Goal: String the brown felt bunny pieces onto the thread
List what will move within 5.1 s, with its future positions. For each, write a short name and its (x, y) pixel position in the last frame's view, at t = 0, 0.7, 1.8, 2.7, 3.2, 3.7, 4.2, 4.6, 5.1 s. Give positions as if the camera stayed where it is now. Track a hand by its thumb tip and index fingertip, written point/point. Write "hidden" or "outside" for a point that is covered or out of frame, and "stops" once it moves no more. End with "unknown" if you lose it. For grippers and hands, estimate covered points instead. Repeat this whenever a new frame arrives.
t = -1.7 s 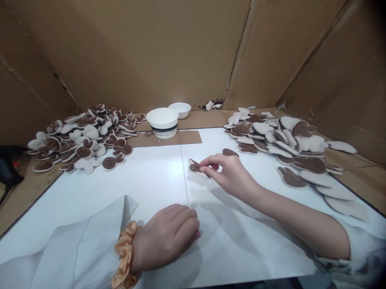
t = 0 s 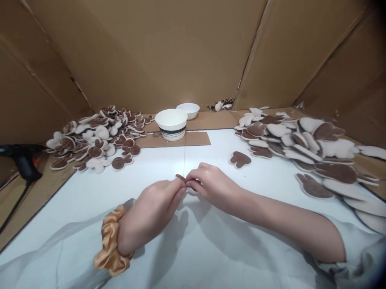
brown felt bunny pieces: (185, 181) (188, 166) (186, 167) (184, 170) (186, 174) (181, 182) (186, 166) (183, 178) (182, 180)
thin black thread: (184, 158) (187, 150) (190, 151) (188, 152) (189, 155) (187, 158) (191, 153) (189, 155) (188, 155)
left hand: (183, 191)/(183, 196) (180, 178)/(183, 183) (179, 183)/(185, 189) (180, 175)/(185, 182) (180, 181)/(184, 177) (182, 176)/(182, 186) (182, 182)/(183, 186) (181, 172)/(183, 177) (183, 176)/(183, 180)
right hand: (190, 180)/(188, 189) (193, 167)/(189, 168) (194, 172)/(190, 170) (193, 171)/(189, 170) (190, 179)/(190, 183) (191, 191)/(186, 187) (193, 171)/(190, 171) (191, 184)/(186, 183) (193, 188)/(190, 188)

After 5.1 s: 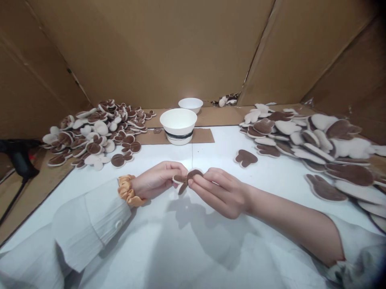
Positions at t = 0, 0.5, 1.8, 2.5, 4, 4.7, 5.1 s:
brown felt bunny pieces: (186, 181) (188, 167) (197, 166) (199, 168) (195, 165) (205, 158) (203, 159)
left hand: (186, 177)/(186, 180) (187, 170)/(184, 177) (185, 167)/(188, 173) (189, 171)/(194, 168) (193, 168)/(193, 171) (190, 166)/(190, 165) (200, 166)/(201, 151)
right hand: (197, 190)/(194, 190) (196, 171)/(193, 171) (196, 170)/(199, 167) (196, 174)/(196, 172) (194, 171)/(192, 163) (201, 158)/(205, 155) (198, 162)/(201, 157)

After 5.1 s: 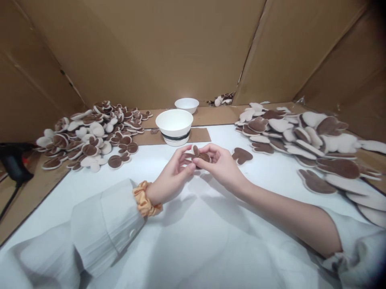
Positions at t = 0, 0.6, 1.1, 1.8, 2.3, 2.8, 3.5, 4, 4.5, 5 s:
brown felt bunny pieces: (200, 157) (214, 143) (219, 141) (206, 163) (213, 145) (215, 146) (218, 135) (213, 137) (207, 147) (208, 149)
white bowl wound with black thread: (174, 128) (174, 128) (174, 128) (174, 128) (174, 128) (174, 128) (175, 125) (185, 118) stops
left hand: (197, 164)/(198, 150) (210, 152)/(209, 147) (203, 153)/(207, 158) (199, 159)/(201, 160) (202, 150)/(205, 152) (201, 154)/(205, 156) (190, 150)/(193, 133) (181, 128)/(185, 116) (205, 153)/(203, 153) (208, 154)/(206, 150)
right hand: (195, 160)/(198, 156) (211, 145)/(214, 141) (215, 142)/(217, 139) (208, 167)/(203, 151) (208, 148)/(210, 145) (210, 147)/(217, 145) (217, 135)/(217, 131) (213, 142)/(210, 139) (208, 154)/(207, 150) (209, 155)/(211, 152)

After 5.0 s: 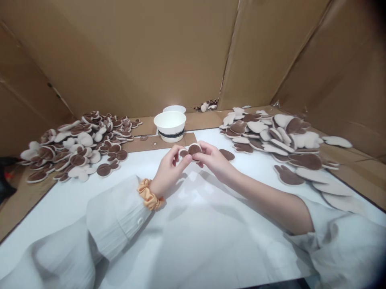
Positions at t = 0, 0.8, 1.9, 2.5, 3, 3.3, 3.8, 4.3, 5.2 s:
brown felt bunny pieces: (191, 152) (190, 155) (192, 160) (194, 160) (191, 159) (191, 160) (192, 161) (187, 157) (186, 159)
left hand: (191, 156)/(189, 153) (186, 155)/(185, 154) (189, 161)/(187, 160) (190, 162)/(188, 162) (187, 161)/(185, 159) (189, 162)/(187, 158) (189, 163)/(190, 156) (185, 158)/(187, 150) (184, 158)/(179, 152)
right hand: (192, 157)/(194, 155) (199, 151)/(196, 157) (191, 167)/(191, 164) (197, 161)/(194, 166) (198, 154)/(192, 159) (193, 163)/(192, 161) (198, 160)/(196, 165) (193, 161)/(189, 152) (191, 158)/(195, 156)

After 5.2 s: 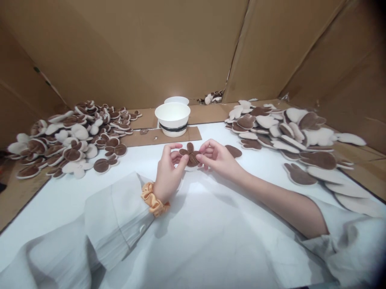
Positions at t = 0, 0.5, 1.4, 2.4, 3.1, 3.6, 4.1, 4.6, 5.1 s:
brown felt bunny pieces: (191, 156) (197, 161) (193, 164) (198, 159) (194, 163) (199, 158) (201, 159) (201, 161) (201, 163)
left hand: (189, 155)/(182, 147) (191, 159)/(192, 161) (190, 154)/(191, 161) (196, 156)/(195, 156) (189, 162)/(193, 166) (193, 163)/(199, 148) (196, 162)/(196, 152) (196, 163)/(198, 158) (195, 166)/(196, 161)
right hand: (196, 154)/(200, 152) (195, 156)/(195, 155) (196, 158)/(198, 160) (198, 158)/(205, 158) (196, 169)/(203, 165) (201, 160)/(205, 153) (201, 162)/(199, 156) (201, 163)/(204, 163) (199, 166)/(198, 163)

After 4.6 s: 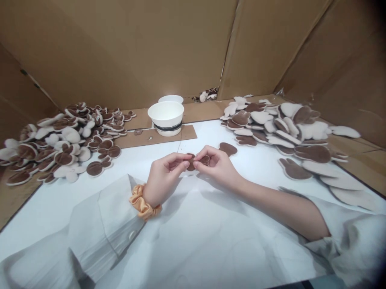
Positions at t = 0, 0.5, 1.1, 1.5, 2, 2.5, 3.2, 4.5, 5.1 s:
brown felt bunny pieces: (195, 161) (195, 163) (194, 163) (195, 164) (193, 167) (195, 171) (193, 161) stops
left hand: (190, 164)/(192, 158) (189, 166)/(190, 161) (195, 173)/(196, 156) (192, 169)/(192, 159) (191, 174)/(194, 164) (187, 175)/(188, 175) (189, 167)/(189, 162) (187, 164)/(186, 158) (186, 163)/(188, 154)
right hand: (195, 163)/(198, 163) (193, 166)/(193, 163) (194, 165)/(194, 163) (193, 166)/(193, 165) (193, 167)/(191, 168) (192, 172)/(190, 173) (194, 165)/(193, 162) (198, 153)/(195, 152) (194, 164)/(192, 157)

